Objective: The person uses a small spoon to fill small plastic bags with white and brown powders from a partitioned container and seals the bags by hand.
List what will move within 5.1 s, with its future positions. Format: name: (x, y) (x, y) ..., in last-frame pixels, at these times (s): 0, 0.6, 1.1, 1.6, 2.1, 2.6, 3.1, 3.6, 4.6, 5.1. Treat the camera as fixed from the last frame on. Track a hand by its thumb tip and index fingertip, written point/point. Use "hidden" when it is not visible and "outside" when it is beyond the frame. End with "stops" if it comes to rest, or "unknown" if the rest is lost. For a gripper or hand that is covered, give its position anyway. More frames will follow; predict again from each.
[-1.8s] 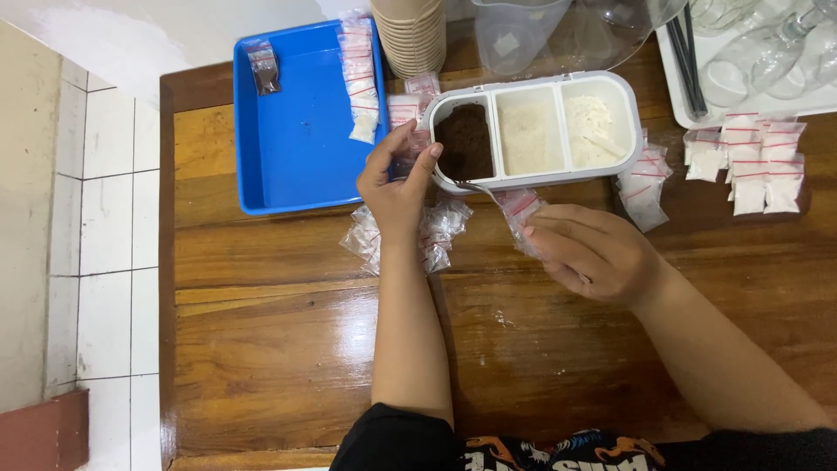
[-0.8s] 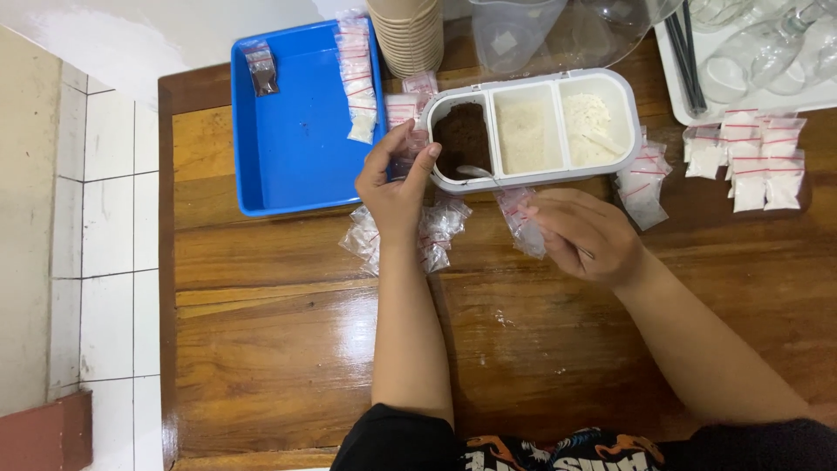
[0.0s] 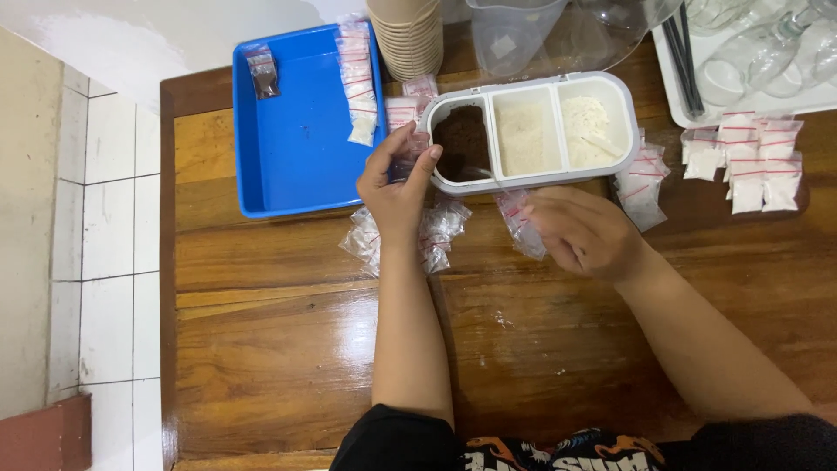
small metal spoon: (515, 203) (506, 138) (533, 118) (535, 111) (536, 109) (543, 101) (544, 101) (544, 101) (537, 92) (527, 89)
small clear zip bag for brown powder: (409, 156) (407, 156) (408, 155) (407, 154) (409, 153) (412, 154) (417, 152) (418, 151) (437, 153) (444, 151)
left hand: (444, 150)/(411, 128) (441, 150)/(409, 128) (442, 149)/(409, 127) (443, 149)/(410, 126) (443, 149)/(410, 126) (440, 150)/(415, 128) (446, 150)/(419, 128) (447, 150)/(421, 128) (465, 156)/(440, 130) (472, 158)/(445, 130)
right hand: (535, 222)/(525, 211) (519, 132)/(507, 137) (559, 107)/(545, 113) (564, 99)/(550, 104) (565, 96)/(551, 102) (570, 88)/(557, 97) (575, 92)/(559, 97) (575, 90)/(560, 97) (562, 66)/(551, 81) (547, 60)/(534, 78)

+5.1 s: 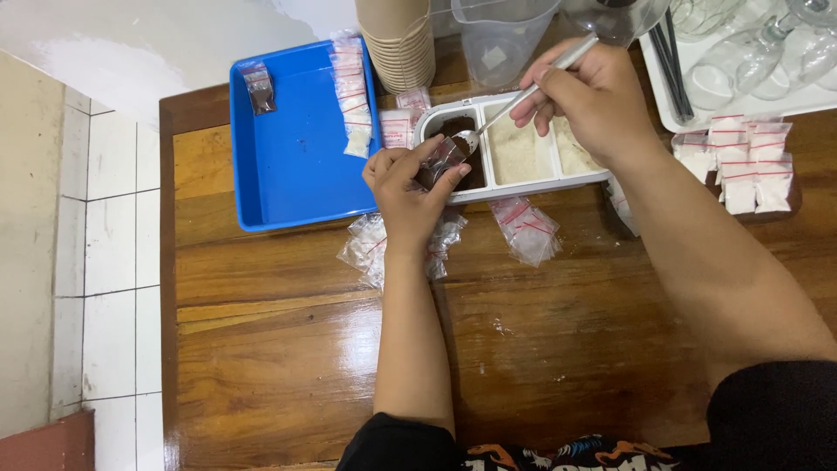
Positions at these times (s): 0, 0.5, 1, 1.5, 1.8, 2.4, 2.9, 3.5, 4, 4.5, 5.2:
small metal spoon: (518, 99) (464, 103) (440, 109) (456, 95) (479, 76) (469, 170) hidden hidden (471, 177) stops
small clear zip bag for brown powder: (439, 161) (431, 161) (426, 164) (426, 164) (424, 164) (411, 163) (434, 172) (525, 194) (565, 255) (592, 280) (621, 282)
left hand: (467, 168)/(440, 140) (457, 158)/(431, 140) (454, 156)/(426, 138) (453, 156)/(427, 139) (452, 156)/(425, 139) (448, 154)/(415, 135) (455, 154)/(426, 145) (536, 225)/(490, 152) (551, 260)/(541, 205) (605, 277)/(590, 245) (603, 282)/(617, 264)
right hand: (537, 72)/(525, 89) (460, 86)/(460, 110) (430, 97)/(437, 102) (455, 72)/(459, 91) (494, 42)/(484, 68) (489, 184)/(470, 181) (458, 165)/(461, 153) (551, 167)/(554, 172) (609, 243)/(607, 246) (642, 270)/(635, 269) (670, 247)/(667, 252)

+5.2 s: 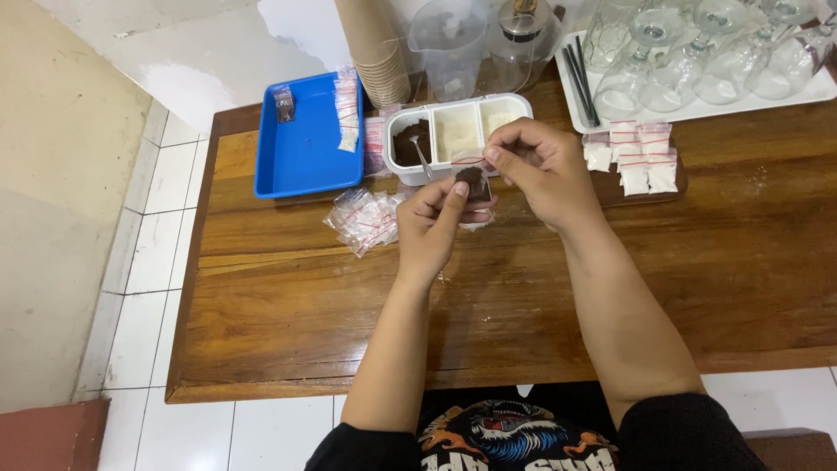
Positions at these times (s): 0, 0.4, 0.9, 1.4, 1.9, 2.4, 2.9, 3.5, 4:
small clear zip bag for brown powder: (471, 181) (468, 184) (467, 186) (470, 180) (470, 178) (480, 172) (470, 164) (475, 165) (477, 173)
left hand: (464, 185)/(477, 177) (478, 190)/(483, 185) (491, 193)/(481, 189) (458, 178)/(463, 165) (449, 162)/(454, 163) (466, 159)/(466, 157) (452, 153)/(454, 148) (459, 154)/(460, 150) (465, 151)/(466, 149)
right hand: (488, 149)/(485, 151) (484, 156)/(478, 155) (485, 157)/(479, 156) (488, 154)/(481, 153) (486, 161)/(482, 153) (487, 174)/(493, 141) (484, 181)/(483, 121) (485, 174)/(502, 116) (480, 167)/(480, 167)

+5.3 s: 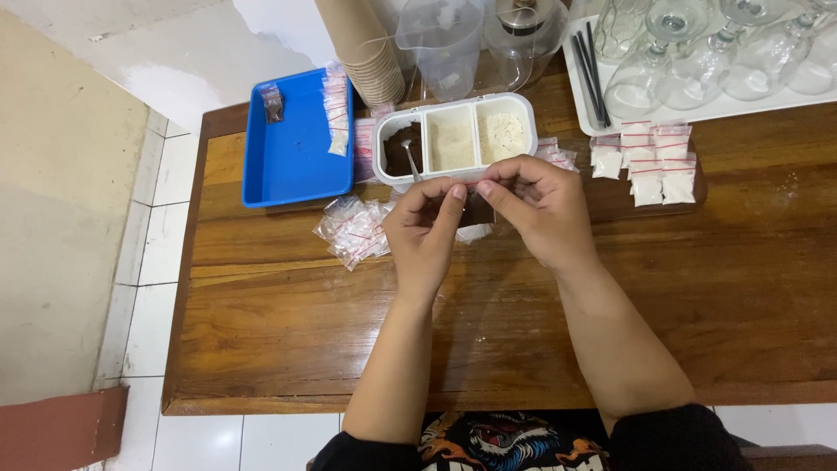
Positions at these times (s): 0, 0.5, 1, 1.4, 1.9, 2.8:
small clear zip bag for brown powder: (475, 204) (479, 209) (486, 207) (485, 211) (482, 216) (490, 184)
left hand: (461, 184)/(461, 182) (469, 193)/(467, 191) (481, 194)/(481, 192) (481, 199)/(481, 198) (475, 206)/(477, 210) (468, 179)/(470, 181)
right hand: (482, 185)/(480, 177) (482, 195)/(480, 189) (490, 195)/(488, 191) (489, 198)/(488, 198) (487, 201)/(480, 209) (507, 168)/(503, 174)

